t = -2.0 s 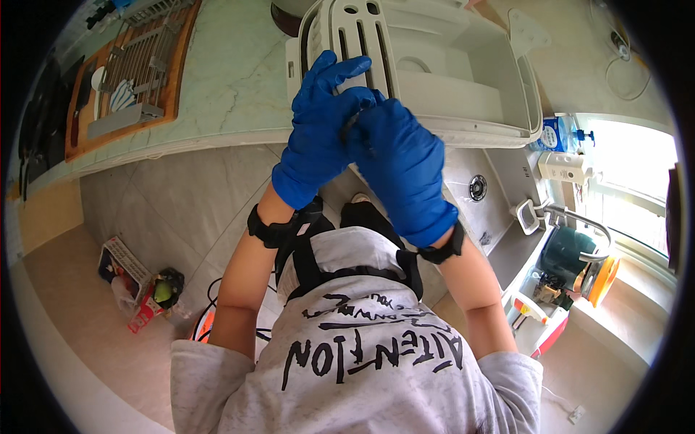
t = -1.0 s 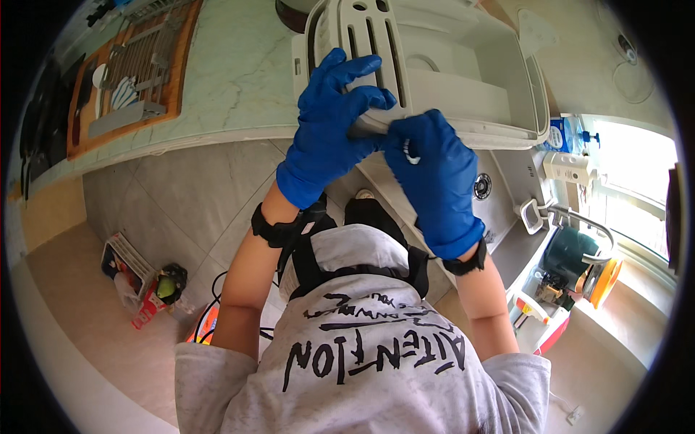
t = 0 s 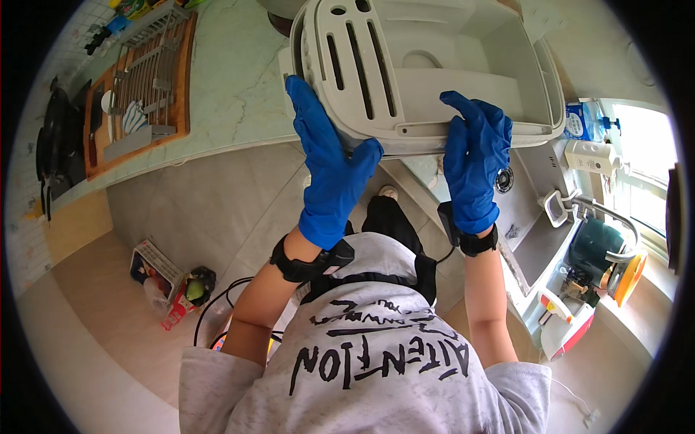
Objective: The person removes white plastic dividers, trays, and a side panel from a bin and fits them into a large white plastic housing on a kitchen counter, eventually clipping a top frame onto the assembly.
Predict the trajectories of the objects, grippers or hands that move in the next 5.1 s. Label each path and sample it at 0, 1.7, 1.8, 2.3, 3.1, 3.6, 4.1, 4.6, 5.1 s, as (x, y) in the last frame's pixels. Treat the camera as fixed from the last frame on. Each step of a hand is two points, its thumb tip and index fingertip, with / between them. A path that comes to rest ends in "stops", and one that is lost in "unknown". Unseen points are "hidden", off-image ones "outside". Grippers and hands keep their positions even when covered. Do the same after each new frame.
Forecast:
white plastic top frame with knife slots and compartments: (434, 63) (435, 30) (422, 43) (423, 58) (433, 63) (436, 59) (429, 57) (439, 50) (441, 35)
large white plastic housing with translucent window: (289, 67) (355, 95) (337, 100) (316, 87) (314, 111) (390, 143) (391, 137) (402, 125) (401, 115)
left hand: (368, 146)/(302, 79) (318, 112)/(293, 89) (315, 108)/(291, 89) (318, 103)/(293, 81) (308, 100)/(285, 79) (293, 101)/(270, 65) (289, 103)/(280, 66) (281, 99)/(274, 71) (245, 76)/(246, 62)
right hand: (459, 119)/(451, 98) (442, 120)/(469, 94) (428, 132)/(451, 104) (406, 148)/(429, 118) (474, 123)/(483, 96) (544, 93)/(542, 84) (513, 77)/(525, 61) (525, 76)/(531, 55) (538, 70)/(547, 39)

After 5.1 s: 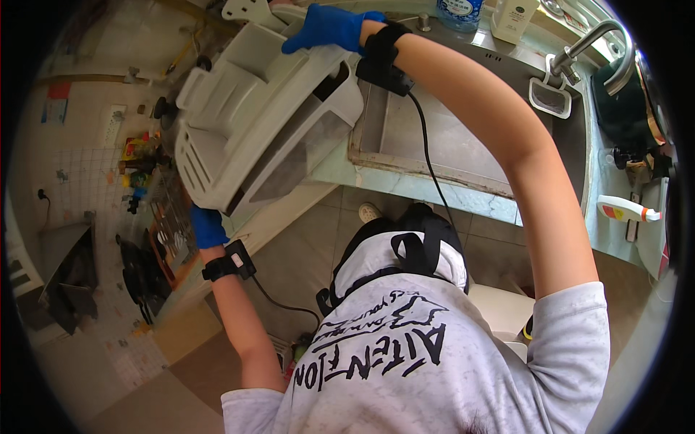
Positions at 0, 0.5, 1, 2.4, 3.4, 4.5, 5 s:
white plastic top frame with knife slots and compartments: (252, 95) (243, 110) (252, 113) (253, 115) (252, 113) (235, 99) (247, 104)
left hand: (203, 194)/(204, 184) (183, 198)/(186, 187) (199, 194)/(200, 185) (211, 189)/(205, 176) (214, 191)/(205, 177) (182, 184)/(185, 174) (189, 184)/(192, 174)
right hand: (289, 46)/(291, 9) (280, 54)/(286, 35) (296, 63)/(319, 31) (308, 55)/(333, 17) (311, 53)/(335, 16) (266, 43)/(289, 26) (277, 52)/(269, 25)

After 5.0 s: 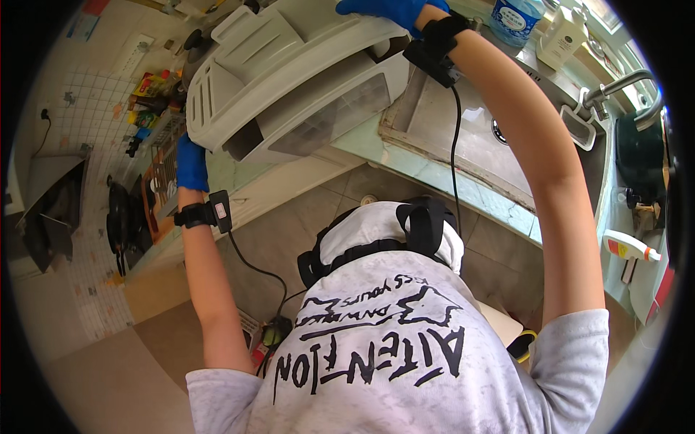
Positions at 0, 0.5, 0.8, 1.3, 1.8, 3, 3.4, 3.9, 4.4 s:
white plastic top frame with knife slots and compartments: (288, 52) (293, 60) (291, 59) (290, 65) (287, 66) (292, 65) (301, 74) (326, 66) (337, 81)
large white plastic housing with translucent window: (326, 117) (326, 117) (326, 117) (326, 117) (326, 117) (328, 131) (332, 136) (316, 146) (315, 154)
left hand: (200, 127)/(205, 118) (212, 131)/(216, 123) (202, 115)/(210, 108) (221, 111)/(227, 124) (222, 113)/(225, 130) (214, 123)/(210, 136) (198, 133)/(227, 132) (249, 111)/(258, 115) (236, 96)/(249, 107)
right hand: (341, 3)/outside (357, 16)/outside (360, 18)/(384, 2) (365, 21)/outside (362, 24)/outside (376, 18)/(378, 5) (397, 20)/(392, 18) (433, 27)/(431, 20) (457, 32)/(458, 32)

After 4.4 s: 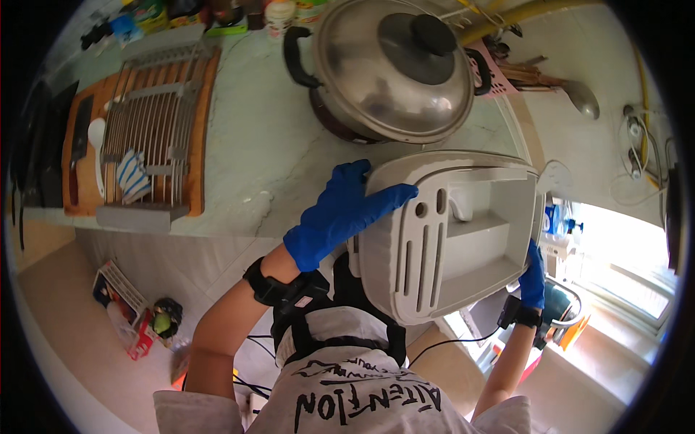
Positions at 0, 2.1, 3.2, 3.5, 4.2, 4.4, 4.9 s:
white plastic top frame with knife slots and compartments: (465, 237) (462, 265) (494, 253) (468, 238) (472, 237) (468, 232) (472, 240)
large white plastic housing with translucent window: (371, 244) (422, 206) (419, 244) (402, 261) (400, 270) (418, 276) (433, 289)
left hand: (408, 197)/(357, 163) (381, 238)/(401, 201) (435, 318)/(451, 308) (438, 312)/(449, 298) (413, 289)/(399, 266) (419, 288)/(405, 241) (416, 289)/(400, 231)
right hand: (529, 249)/(526, 238) (492, 296)/(492, 284) (522, 222)/(521, 182) (504, 186)/(495, 142) (490, 172)/(486, 131) (486, 165)/(489, 130) (490, 168)/(497, 133)

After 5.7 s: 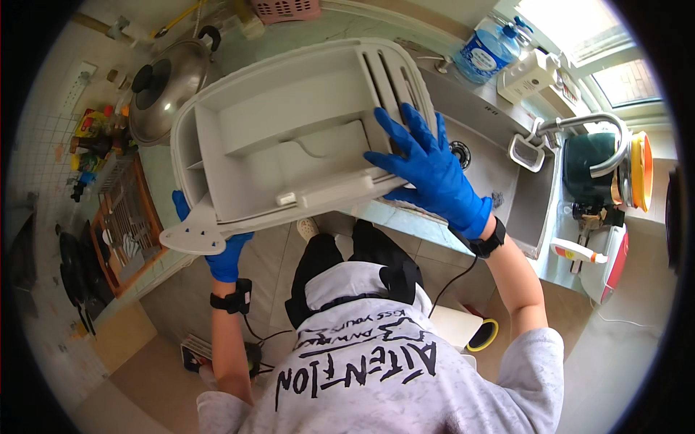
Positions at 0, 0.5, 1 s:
white plastic top frame with knife slots and compartments: (299, 139) (307, 127) (306, 139)
large white plastic housing with translucent window: (315, 215) (334, 203) (336, 212)
left hand: (250, 223)/(216, 197) (198, 223)/(180, 208) (201, 233)/(196, 222)
right hand: (398, 186)/(373, 151) (444, 100)/(439, 73) (418, 84)/(404, 70)

